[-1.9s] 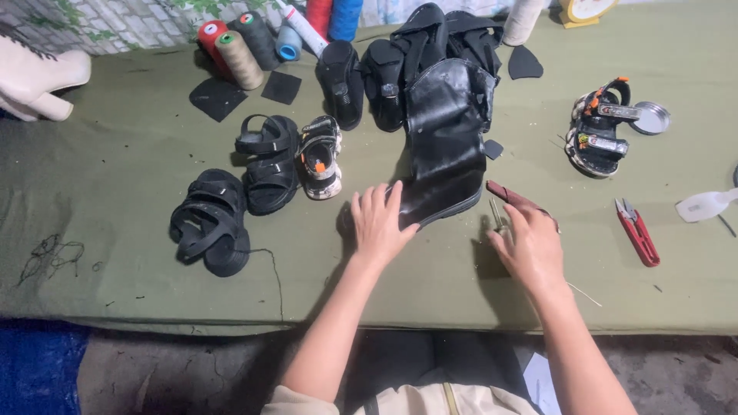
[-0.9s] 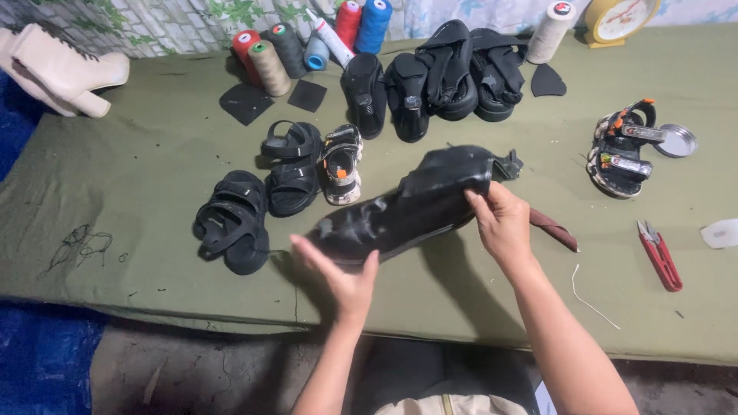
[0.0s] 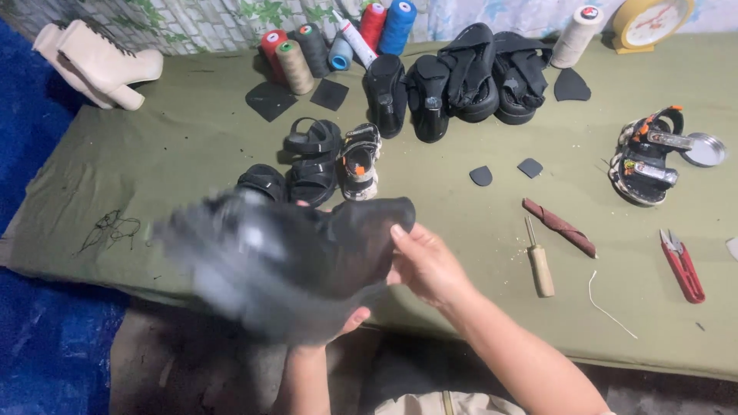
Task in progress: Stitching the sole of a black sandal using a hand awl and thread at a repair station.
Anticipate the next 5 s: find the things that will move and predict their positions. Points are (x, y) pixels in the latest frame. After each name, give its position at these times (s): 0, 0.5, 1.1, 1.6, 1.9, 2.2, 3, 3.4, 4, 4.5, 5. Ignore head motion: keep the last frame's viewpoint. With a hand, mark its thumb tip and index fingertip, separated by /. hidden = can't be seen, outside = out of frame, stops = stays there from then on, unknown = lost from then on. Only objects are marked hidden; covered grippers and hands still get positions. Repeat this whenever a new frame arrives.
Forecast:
black leather boot: (283, 265) (430, 199) (430, 205) (429, 205) (434, 207) (449, 207) (440, 208) (432, 209) (429, 210) (427, 209) (420, 210)
left hand: (364, 289)/(281, 242) (445, 246)/(384, 184) (438, 215)/(413, 192) (452, 245)/(409, 204) (458, 259)/(412, 217) (463, 285)/(435, 231) (402, 251)/(413, 230) (415, 290)/(404, 225) (441, 249)/(402, 212) (438, 254)/(398, 218) (446, 254)/(398, 216)
right hand: (391, 228)/(382, 233) (426, 261)/(418, 267) (454, 255)/(442, 262) (462, 256)/(458, 260) (453, 254)/(483, 229) (443, 257)/(493, 220) (439, 266)/(477, 220) (439, 267)/(462, 228) (437, 266)/(452, 232) (429, 276)/(468, 227) (430, 286)/(443, 239)

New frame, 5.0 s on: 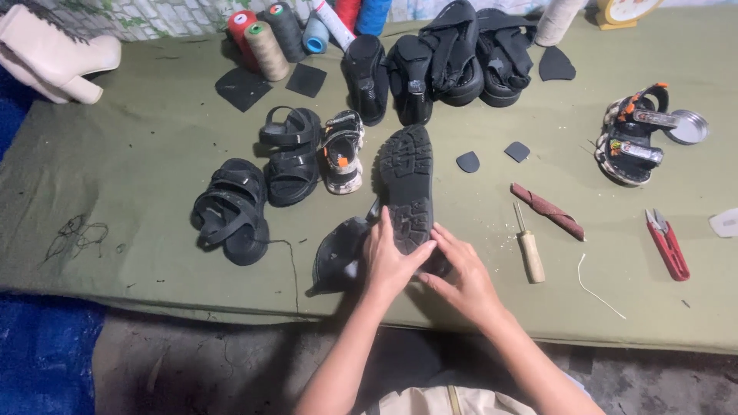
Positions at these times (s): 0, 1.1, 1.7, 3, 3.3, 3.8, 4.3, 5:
black leather boot: (406, 202) (427, 206) (428, 202) (399, 218) (409, 218) (430, 226) (403, 235) (335, 185)
wooden-handled awl: (529, 250) (575, 239) (588, 270) (496, 241) stops
left hand: (435, 247)/(383, 209) (425, 238)/(404, 194) (419, 235)/(406, 198) (415, 275)/(381, 241) (422, 283)/(382, 235) (351, 316)/(315, 297) (387, 276)/(390, 258) (387, 258)/(381, 244)
right hand: (420, 279)/(431, 231) (574, 248)/(576, 233) (581, 279)/(590, 291) (396, 253)/(421, 221) (406, 240)/(430, 208) (454, 231)/(447, 217) (425, 263)/(418, 236) (387, 247)/(387, 204)

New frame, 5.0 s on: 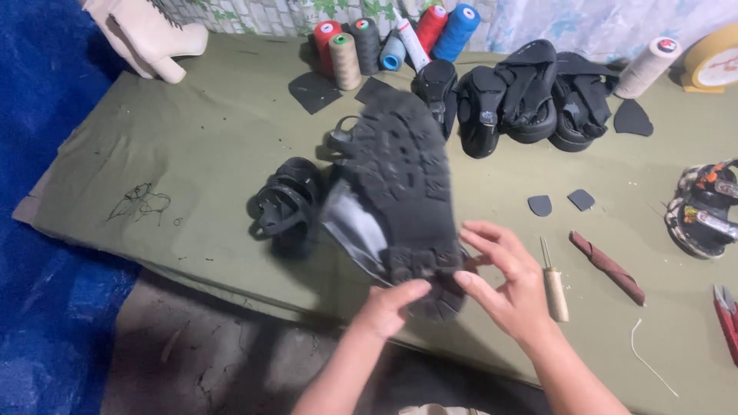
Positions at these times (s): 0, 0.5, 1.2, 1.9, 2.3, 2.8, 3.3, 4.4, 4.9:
black leather boot: (401, 202) (250, 68) (292, 97) (287, 104) stops
black strap sandal: (288, 204) (288, 204) (288, 204) (294, 200) (290, 211) (368, 233) (446, 246) (469, 263) (462, 261)
left hand: (442, 283)/(434, 268) (281, 104)/(265, 111) (285, 108)/(249, 108) (313, 225)/(285, 191) (289, 230)/(277, 221) (375, 270)/(370, 254) (462, 297)/(461, 274) (483, 278)/(496, 253) (488, 271)/(497, 242)
right hand: (454, 274)/(462, 232) (502, 265)/(493, 246) (545, 254)/(536, 240) (539, 279)/(530, 261) (541, 299)/(533, 278) (461, 302)/(460, 267) (471, 309)/(492, 270) (500, 295)/(503, 272) (518, 284)/(513, 274)

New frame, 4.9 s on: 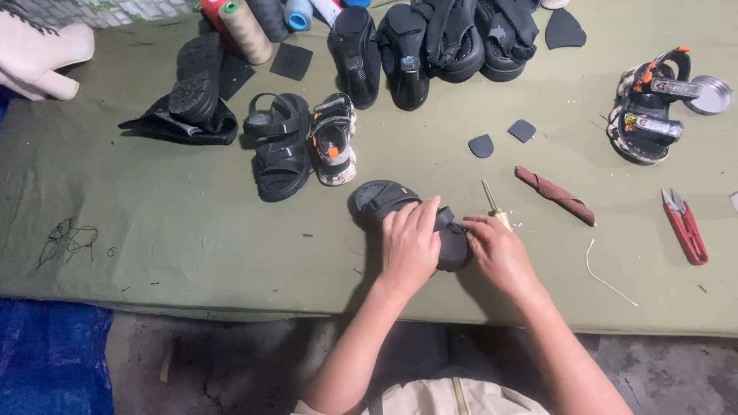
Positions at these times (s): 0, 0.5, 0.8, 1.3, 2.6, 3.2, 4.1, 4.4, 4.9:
black strap sandal: (409, 225) (410, 227) (409, 225) (417, 208) (409, 215) (415, 217) (413, 211) stops
wooden-handled awl: (499, 217) (499, 217) (499, 217) (499, 217) (499, 217) (499, 217) (525, 212) (651, 205) (551, 221)
length of black thread: hidden (414, 292) (483, 238) (554, 257) (556, 272) (556, 272) (556, 272) (596, 276) (576, 251)
left hand: (434, 230)/(437, 198) (434, 230)/(438, 210) (431, 230)/(440, 215) (418, 199)/(427, 186) (453, 245)/(430, 241) (430, 231)/(427, 191) (435, 219)/(429, 182) (434, 222)/(427, 184) (435, 214)/(425, 177)
right hand: (468, 235)/(462, 226) (468, 244)/(469, 245) (519, 251)/(520, 244) (562, 250)/(570, 255) (457, 233)/(470, 196) (472, 240)/(480, 196) (528, 223)/(527, 207) (633, 207)/(643, 200) outside

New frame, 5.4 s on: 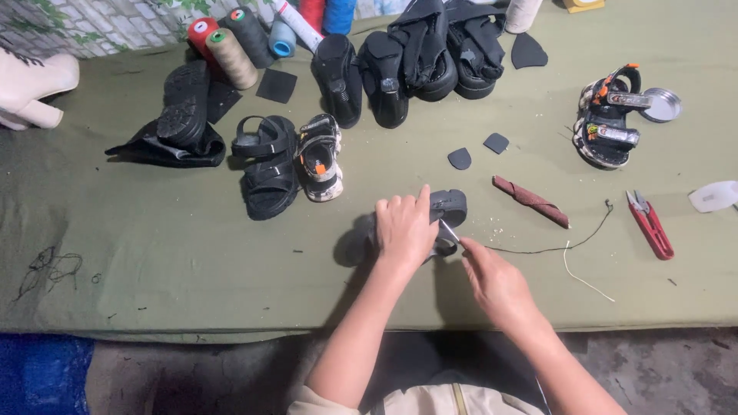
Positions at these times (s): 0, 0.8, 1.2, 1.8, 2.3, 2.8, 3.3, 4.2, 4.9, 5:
wooden-handled awl: (457, 239) (461, 226) (452, 228) (452, 224) (446, 224) (443, 222) stops
left hand: (436, 223)/(424, 189) (431, 215)/(418, 184) (429, 210)/(414, 181) (432, 209)/(415, 182) (435, 206)/(416, 196) (430, 209)/(416, 198) stops
right hand: (466, 263)/(461, 242) (467, 248)/(460, 222) (461, 250)/(450, 225) (456, 242)/(448, 217) (450, 239)/(442, 216) (443, 236)/(441, 207) (442, 226)/(441, 204) (441, 232)/(437, 208) stops

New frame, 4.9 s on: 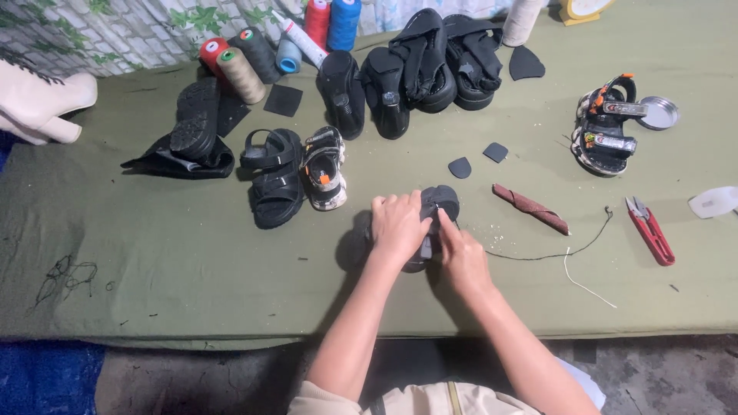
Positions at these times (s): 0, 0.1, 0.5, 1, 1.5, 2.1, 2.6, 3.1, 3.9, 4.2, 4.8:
wooden-handled awl: (442, 224) (442, 224) (442, 224) (440, 221) (451, 235) (450, 237) (451, 234) (449, 237) (457, 260) stops
length of black thread: (551, 256) (551, 256) (551, 256) (551, 256) (551, 256) (551, 256) (551, 256) (551, 256) (474, 203) (450, 194) (468, 198)
left hand: (429, 221)/(416, 205) (430, 221)/(416, 204) (429, 221)/(416, 204) (427, 220)/(413, 202) (432, 223)/(419, 198) (435, 224)/(421, 198) (433, 221)/(421, 196) (432, 220)/(419, 192) (433, 224)/(419, 192) (444, 230)/(433, 196) (442, 203)/(444, 200)
right hand: (439, 236)/(432, 210) (444, 237)/(435, 212) (441, 234)/(438, 211) (441, 229)/(435, 209) (456, 231)/(446, 212) (454, 241)/(444, 216) (451, 245)/(445, 217) (457, 241)/(451, 217) (485, 201)/(486, 201) (452, 190)/(454, 194) (468, 221)/(478, 205)

